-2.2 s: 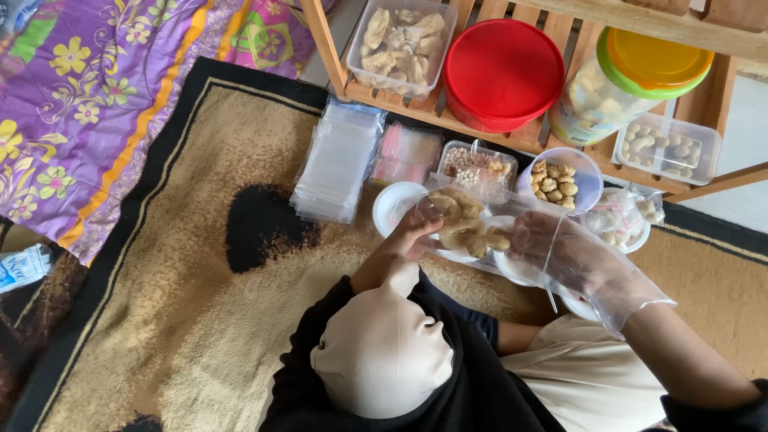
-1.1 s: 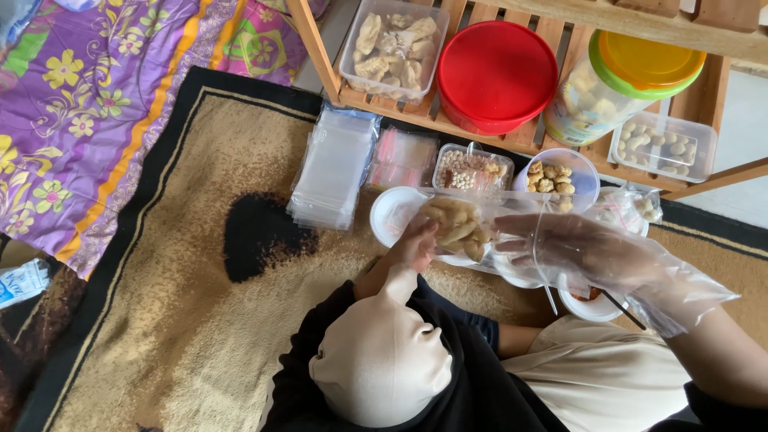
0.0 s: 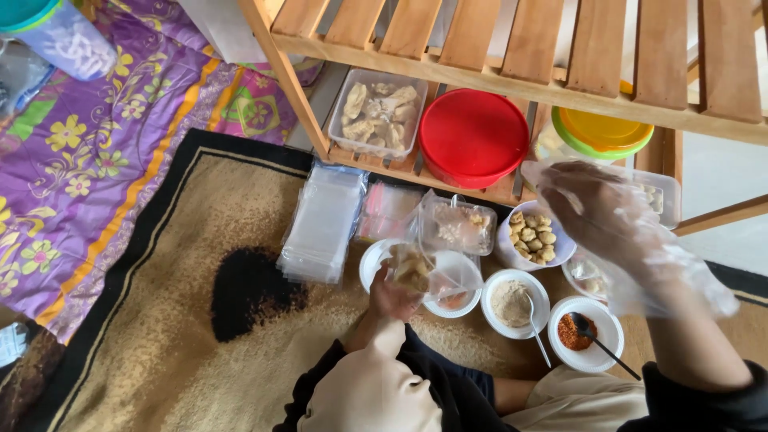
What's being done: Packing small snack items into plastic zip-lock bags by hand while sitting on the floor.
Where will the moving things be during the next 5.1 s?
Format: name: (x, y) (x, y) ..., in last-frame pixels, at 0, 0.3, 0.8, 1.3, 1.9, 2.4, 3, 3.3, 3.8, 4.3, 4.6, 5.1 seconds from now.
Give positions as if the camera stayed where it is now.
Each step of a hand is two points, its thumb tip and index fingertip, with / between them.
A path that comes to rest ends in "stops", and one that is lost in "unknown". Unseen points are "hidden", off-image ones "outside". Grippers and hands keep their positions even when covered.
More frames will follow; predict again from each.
clear zip-lock bag of snacks: (414, 262) (403, 252) (400, 251) stops
round orange lid: (602, 127) (604, 119) (547, 215) (542, 226) (543, 229) (541, 230) (537, 229) (538, 229) (540, 223) (537, 223) stops
left hand: (388, 261)/(416, 259) (374, 252)/(399, 260) (368, 257)/(391, 258) (367, 255)/(392, 254) (364, 252)/(393, 251) (362, 253)/(390, 253) (359, 254)/(387, 256) (359, 253)/(385, 255) (361, 254)/(386, 257) stops
right hand: (542, 195)/(532, 179) (587, 156)/(584, 123) (531, 245)/(529, 244) (517, 248)/(522, 221) (514, 256)/(520, 224) (553, 233)/(570, 225) (570, 234)/(567, 240) (572, 234)/(567, 241) (569, 229)/(573, 229) (537, 227)/(558, 197) (500, 241)/(522, 190) (503, 249)/(521, 194)

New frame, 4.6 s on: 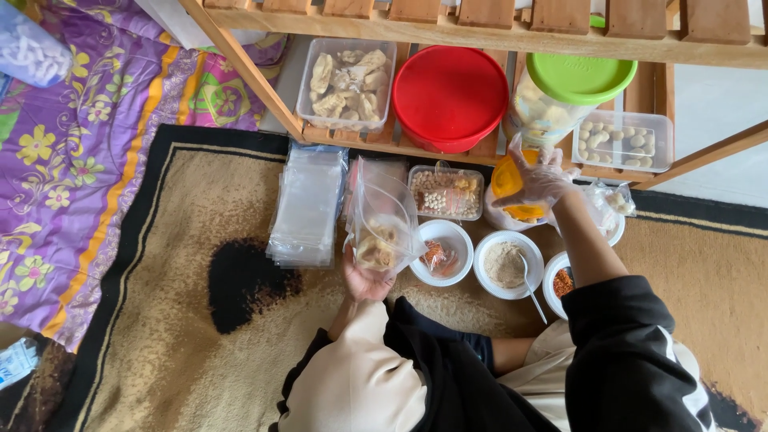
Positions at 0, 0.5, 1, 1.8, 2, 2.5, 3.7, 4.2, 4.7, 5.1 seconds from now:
small packet of grey meatballs: (620, 202) (620, 202) (620, 202) (619, 198) (616, 198) (632, 200) (534, 177) (540, 177) (547, 181) (538, 186)
right hand: (488, 206)/(508, 148) (493, 213)/(508, 153) (499, 207)/(522, 158) (574, 216)/(591, 212) (592, 203)/(589, 213) (665, 178)/(657, 188) (542, 162)/(538, 155) (557, 175)/(561, 166) (557, 191)/(578, 194) (528, 179)/(538, 186)

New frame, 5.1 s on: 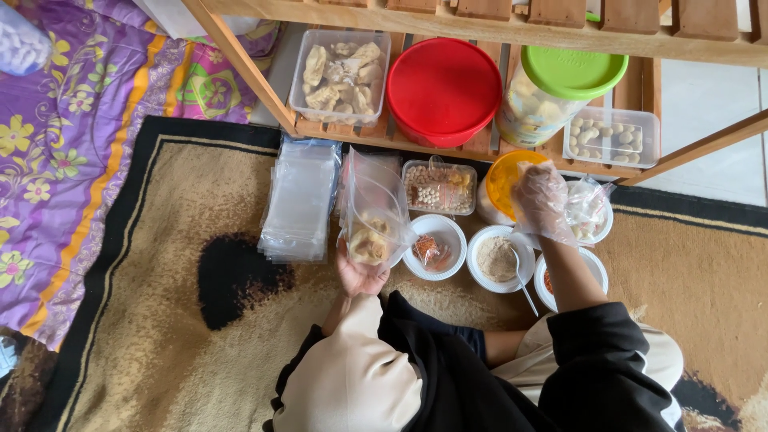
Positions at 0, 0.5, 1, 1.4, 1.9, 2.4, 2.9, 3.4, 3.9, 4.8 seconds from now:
clear zip-lock bag of snacks: (372, 227) (400, 237) (414, 244) (421, 249) (436, 259) (443, 258) (442, 259) (443, 256) (433, 258) (419, 272)
small packet of grey meatballs: (528, 182) (520, 200) (510, 221) (496, 254) (477, 269) (471, 269) (462, 267) (456, 261) (440, 271) hidden
left hand: (341, 235)/(366, 236) (358, 234)/(380, 235) (370, 242)/(392, 239) (378, 250)/(389, 247) (398, 249)/(406, 243) (413, 258)/(414, 230) (417, 262)/(416, 231) (425, 258)/(424, 221) (418, 257)/(419, 216) (391, 255)/(393, 226)
right hand: (518, 176)/(528, 183) (531, 196)/(532, 159) (524, 203)/(525, 183) (500, 259)/(486, 248) (488, 280)/(464, 248) (482, 264)/(476, 262) (479, 261)/(477, 266) (485, 255)/(482, 255) (475, 268)/(458, 254) (442, 284)/(416, 269)

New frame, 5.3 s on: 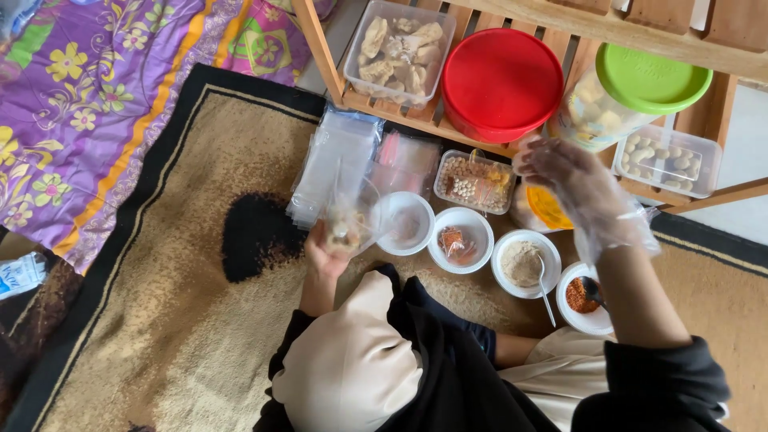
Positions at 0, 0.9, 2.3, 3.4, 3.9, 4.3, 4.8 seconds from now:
clear zip-lock bag of snacks: (348, 222) (390, 226) (419, 231) (455, 239) stops
small packet of yellow crackers: (493, 175) (490, 173) (493, 223) (480, 246) (473, 243) (467, 249) (466, 249)
left hand: (326, 217)/(336, 212) (355, 224)/(372, 222) (396, 229)/(384, 205) (423, 236)/(417, 205) (431, 239)/(419, 210) (427, 232)/(420, 204) (421, 235)/(418, 200)
right hand: (596, 189)/(531, 174) (489, 168)/(520, 153) (501, 231)/(512, 237) (485, 251)/(479, 245) (501, 236)/(497, 240) (517, 242)/(494, 243) (520, 250)/(489, 240)

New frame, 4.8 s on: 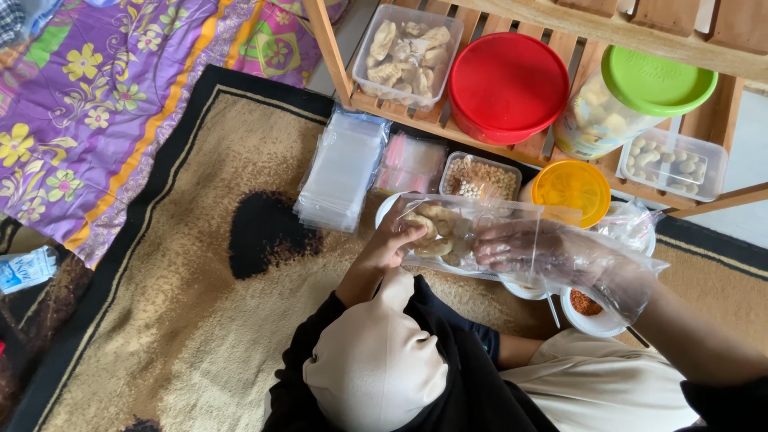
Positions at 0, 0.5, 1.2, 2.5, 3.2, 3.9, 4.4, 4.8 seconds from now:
clear zip-lock bag of snacks: (457, 234) (409, 214) (356, 196) (387, 192) (457, 216) (495, 209) (508, 193) (495, 193)
small packet of yellow crackers: (463, 242) (413, 221) (360, 199) (399, 201) (468, 234) hidden hidden hidden
small packet of white pellets: (469, 190) (469, 190) (469, 190) (461, 231) (483, 266) (496, 242) (500, 231) (481, 232)
left hand: (420, 229)/(417, 196) (335, 220)/(392, 170) (319, 190)/(338, 168) (352, 185)/(368, 167) (446, 219)/(449, 218) (450, 179)/(477, 183) (469, 166)/(481, 169) (454, 167)/(468, 165)
right hand: (516, 243)/(486, 234) (451, 229)/(425, 199) (456, 212)/(450, 199) (456, 246)/(449, 252) (482, 276)/(483, 271) (499, 238)/(490, 217) (505, 237)/(508, 207) (489, 247)/(486, 230)

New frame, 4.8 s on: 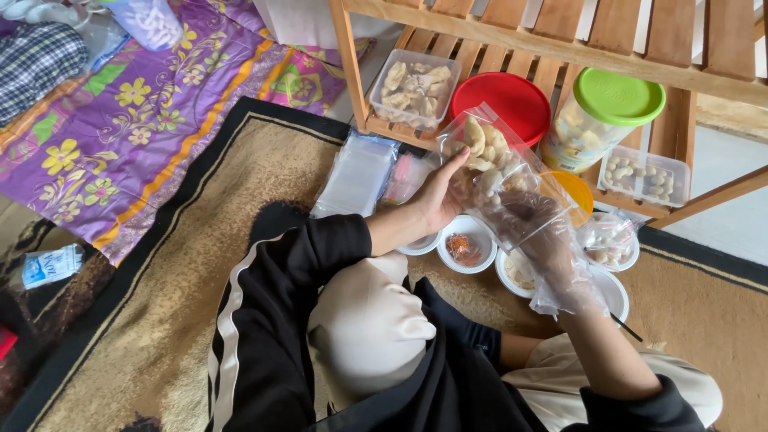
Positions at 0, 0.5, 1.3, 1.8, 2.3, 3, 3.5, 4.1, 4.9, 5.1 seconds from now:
clear zip-lock bag of snacks: (499, 174) (469, 166) (411, 125) (413, 115) (390, 127) (415, 169) (425, 173) (405, 175) (412, 181) (411, 180)
small packet of white pellets: (490, 196) (467, 186) (408, 149) (417, 149) (399, 151) hidden hidden (406, 185) (414, 189) (412, 188)
small packet of chili powder: (467, 195) (467, 195) (467, 195) (467, 195) (467, 195) (467, 195) (467, 196) (466, 136) (515, 171) (517, 185)
left hand: (466, 150)/(475, 156) (450, 163)/(453, 156) (390, 131)/(402, 133) (405, 133)/(395, 122) (365, 124)/(381, 118) (389, 157)/(410, 162) (402, 162)/(421, 170) (382, 164)/(393, 168) (396, 177)/(402, 178) (395, 177)/(401, 178)
right hand: (497, 208)/(493, 197) (463, 202)/(462, 197) (412, 168)/(413, 158) (402, 138)/(399, 129) (439, 140)/(430, 136) (477, 200)/(483, 187) (477, 208)/(486, 196) (471, 150)/(475, 141) (519, 173)/(514, 171) (532, 189)/(516, 190)

